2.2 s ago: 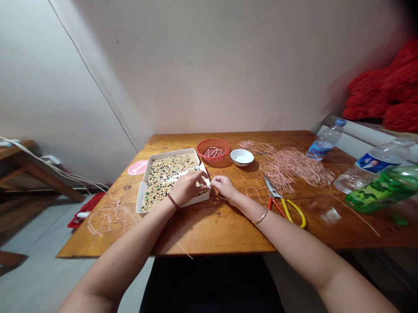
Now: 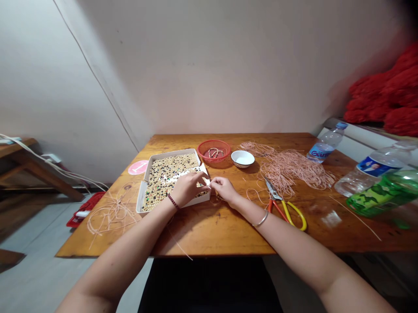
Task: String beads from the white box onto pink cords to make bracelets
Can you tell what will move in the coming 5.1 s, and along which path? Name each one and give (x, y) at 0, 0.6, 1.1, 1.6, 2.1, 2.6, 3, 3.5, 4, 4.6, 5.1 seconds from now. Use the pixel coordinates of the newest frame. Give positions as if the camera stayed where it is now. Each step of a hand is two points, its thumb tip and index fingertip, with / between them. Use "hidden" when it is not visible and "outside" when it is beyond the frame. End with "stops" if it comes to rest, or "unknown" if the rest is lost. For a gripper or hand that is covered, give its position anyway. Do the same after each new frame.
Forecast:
left hand: (210, 188)/(207, 180) (208, 185)/(206, 180) (195, 182)/(194, 185) (199, 185)/(196, 185) (199, 192)/(200, 190) (203, 184)/(203, 185) (196, 183)/(201, 178) (203, 191)/(203, 190) (204, 187)/(204, 187) (205, 189)/(206, 184) (203, 189)/(207, 182)

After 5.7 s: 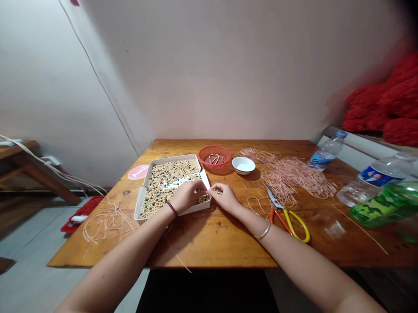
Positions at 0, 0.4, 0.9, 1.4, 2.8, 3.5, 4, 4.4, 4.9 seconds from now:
left hand: (205, 192)/(205, 192) (208, 191)/(206, 191) (208, 191)/(207, 191) (208, 192)/(210, 190) (215, 192)/(215, 190) (210, 190)/(214, 190) (211, 189)/(215, 189) (209, 189)/(211, 189) (209, 188)/(210, 188)
right hand: (209, 191)/(209, 193) (209, 189)/(209, 191) (209, 189)/(207, 193) (211, 190)/(212, 192) (212, 186)/(213, 190) (219, 178)/(214, 184) (215, 181)/(214, 184) (215, 183)/(215, 187) (216, 184)/(217, 193)

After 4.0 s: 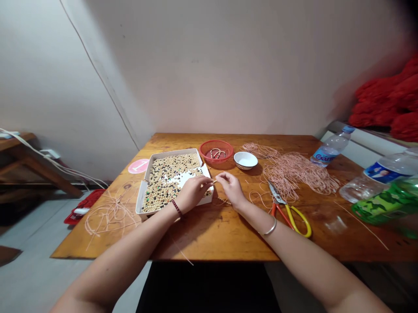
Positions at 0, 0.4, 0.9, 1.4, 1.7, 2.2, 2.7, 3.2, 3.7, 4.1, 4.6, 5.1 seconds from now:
left hand: (212, 184)/(216, 183) (211, 183)/(213, 183) (210, 183)/(212, 182) (210, 187)/(212, 187) (209, 186)/(213, 185) (210, 184)/(215, 182) (212, 184)/(212, 181) (208, 181)/(208, 179) (214, 183)/(208, 183) (214, 183)/(207, 182) (214, 184)/(213, 182) (209, 183)/(209, 185)
right hand: (217, 176)/(216, 179) (217, 177)/(216, 182) (217, 179)/(219, 188) (216, 178)/(217, 185) (216, 179)/(215, 184) (218, 176)/(214, 179) (216, 176)/(214, 182) (216, 177)/(215, 178) (218, 173)/(213, 178) (216, 176)/(215, 179) (218, 176)/(220, 181) (228, 169)/(228, 174)

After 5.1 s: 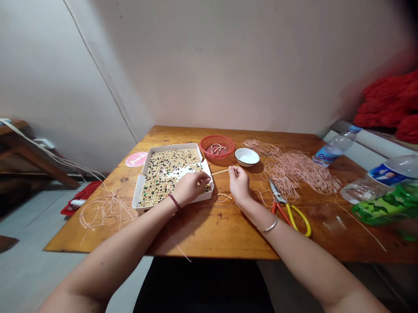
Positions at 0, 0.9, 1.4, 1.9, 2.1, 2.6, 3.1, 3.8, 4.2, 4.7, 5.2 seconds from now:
right hand: (230, 166)/(229, 171) (219, 170)/(219, 174) (222, 168)/(216, 172) (217, 172)/(211, 175) (215, 172)/(209, 176) (220, 170)/(214, 171) (215, 173)/(210, 175) (215, 174)/(211, 175) (216, 173)/(211, 176) (216, 173)/(217, 174) (215, 173)/(216, 175)

